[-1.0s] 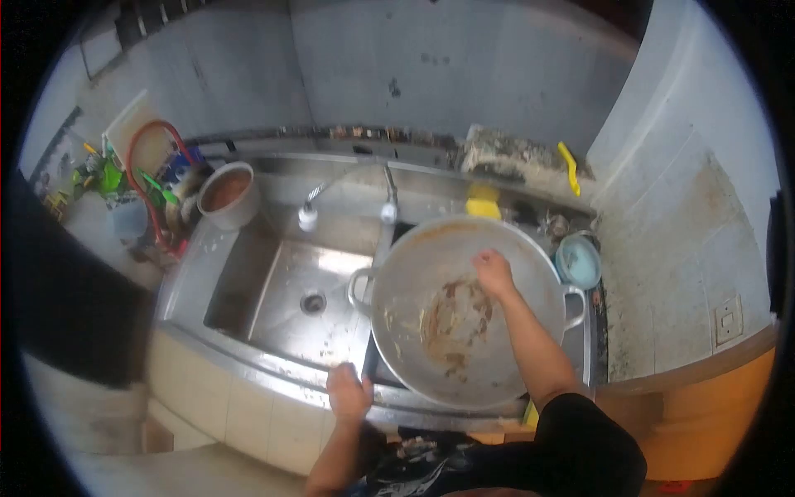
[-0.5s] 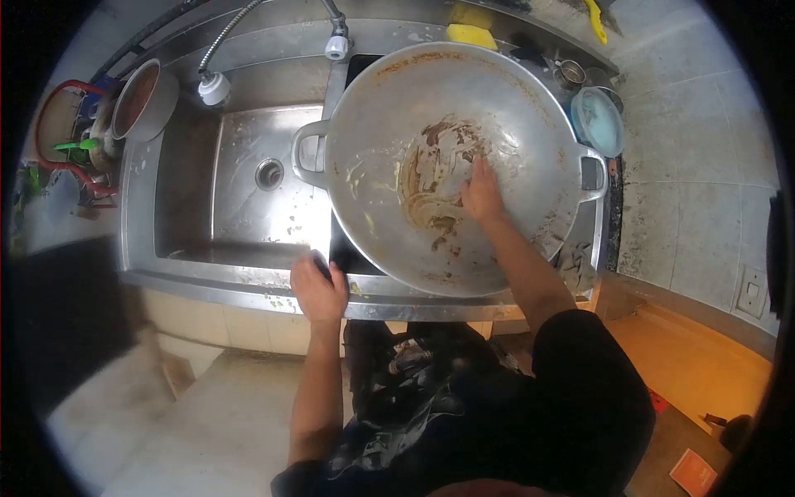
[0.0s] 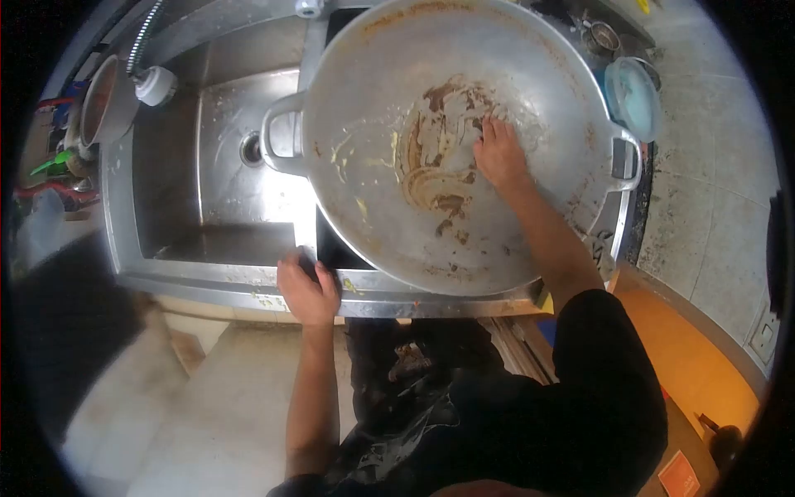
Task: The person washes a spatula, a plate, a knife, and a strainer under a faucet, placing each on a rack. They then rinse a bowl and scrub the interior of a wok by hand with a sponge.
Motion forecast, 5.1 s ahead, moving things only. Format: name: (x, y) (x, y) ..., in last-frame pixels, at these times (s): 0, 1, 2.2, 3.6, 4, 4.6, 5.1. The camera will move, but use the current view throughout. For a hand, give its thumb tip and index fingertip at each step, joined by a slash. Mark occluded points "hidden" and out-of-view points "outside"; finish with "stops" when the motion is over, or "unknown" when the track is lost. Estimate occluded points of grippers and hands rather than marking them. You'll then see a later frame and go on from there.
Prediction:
clump of brown food residue: (479, 114) (482, 124) (434, 108) (432, 173) (455, 188) (449, 214) (477, 235)
right hand: (480, 141)/(488, 131) (474, 135)/(476, 124) (421, 107)/(423, 89) (417, 177)/(409, 159) (438, 182)/(430, 166) (434, 234)/(434, 216) (473, 255)/(464, 248)

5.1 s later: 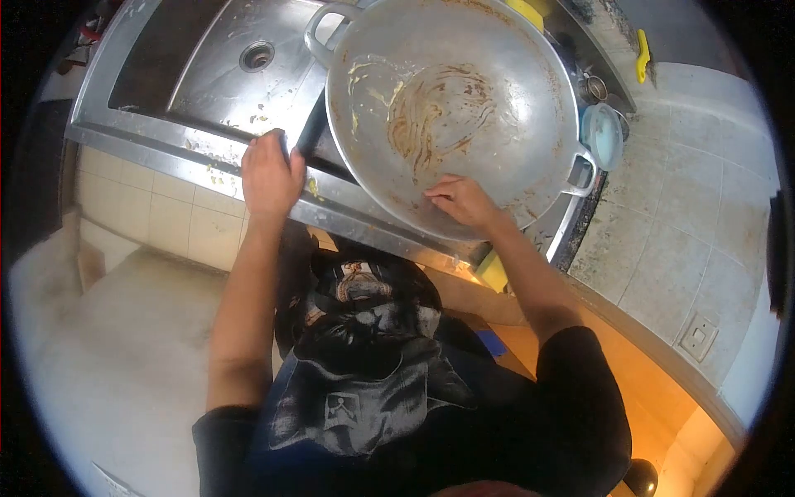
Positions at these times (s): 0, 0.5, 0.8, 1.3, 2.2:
clump of brown food residue: (436, 196) (431, 210) (410, 206) (505, 188) hidden
right hand: (438, 199)/(431, 192) (431, 212)/(426, 204) (409, 209)/(401, 200) (516, 173)/(505, 170) (456, 84)/(478, 74)

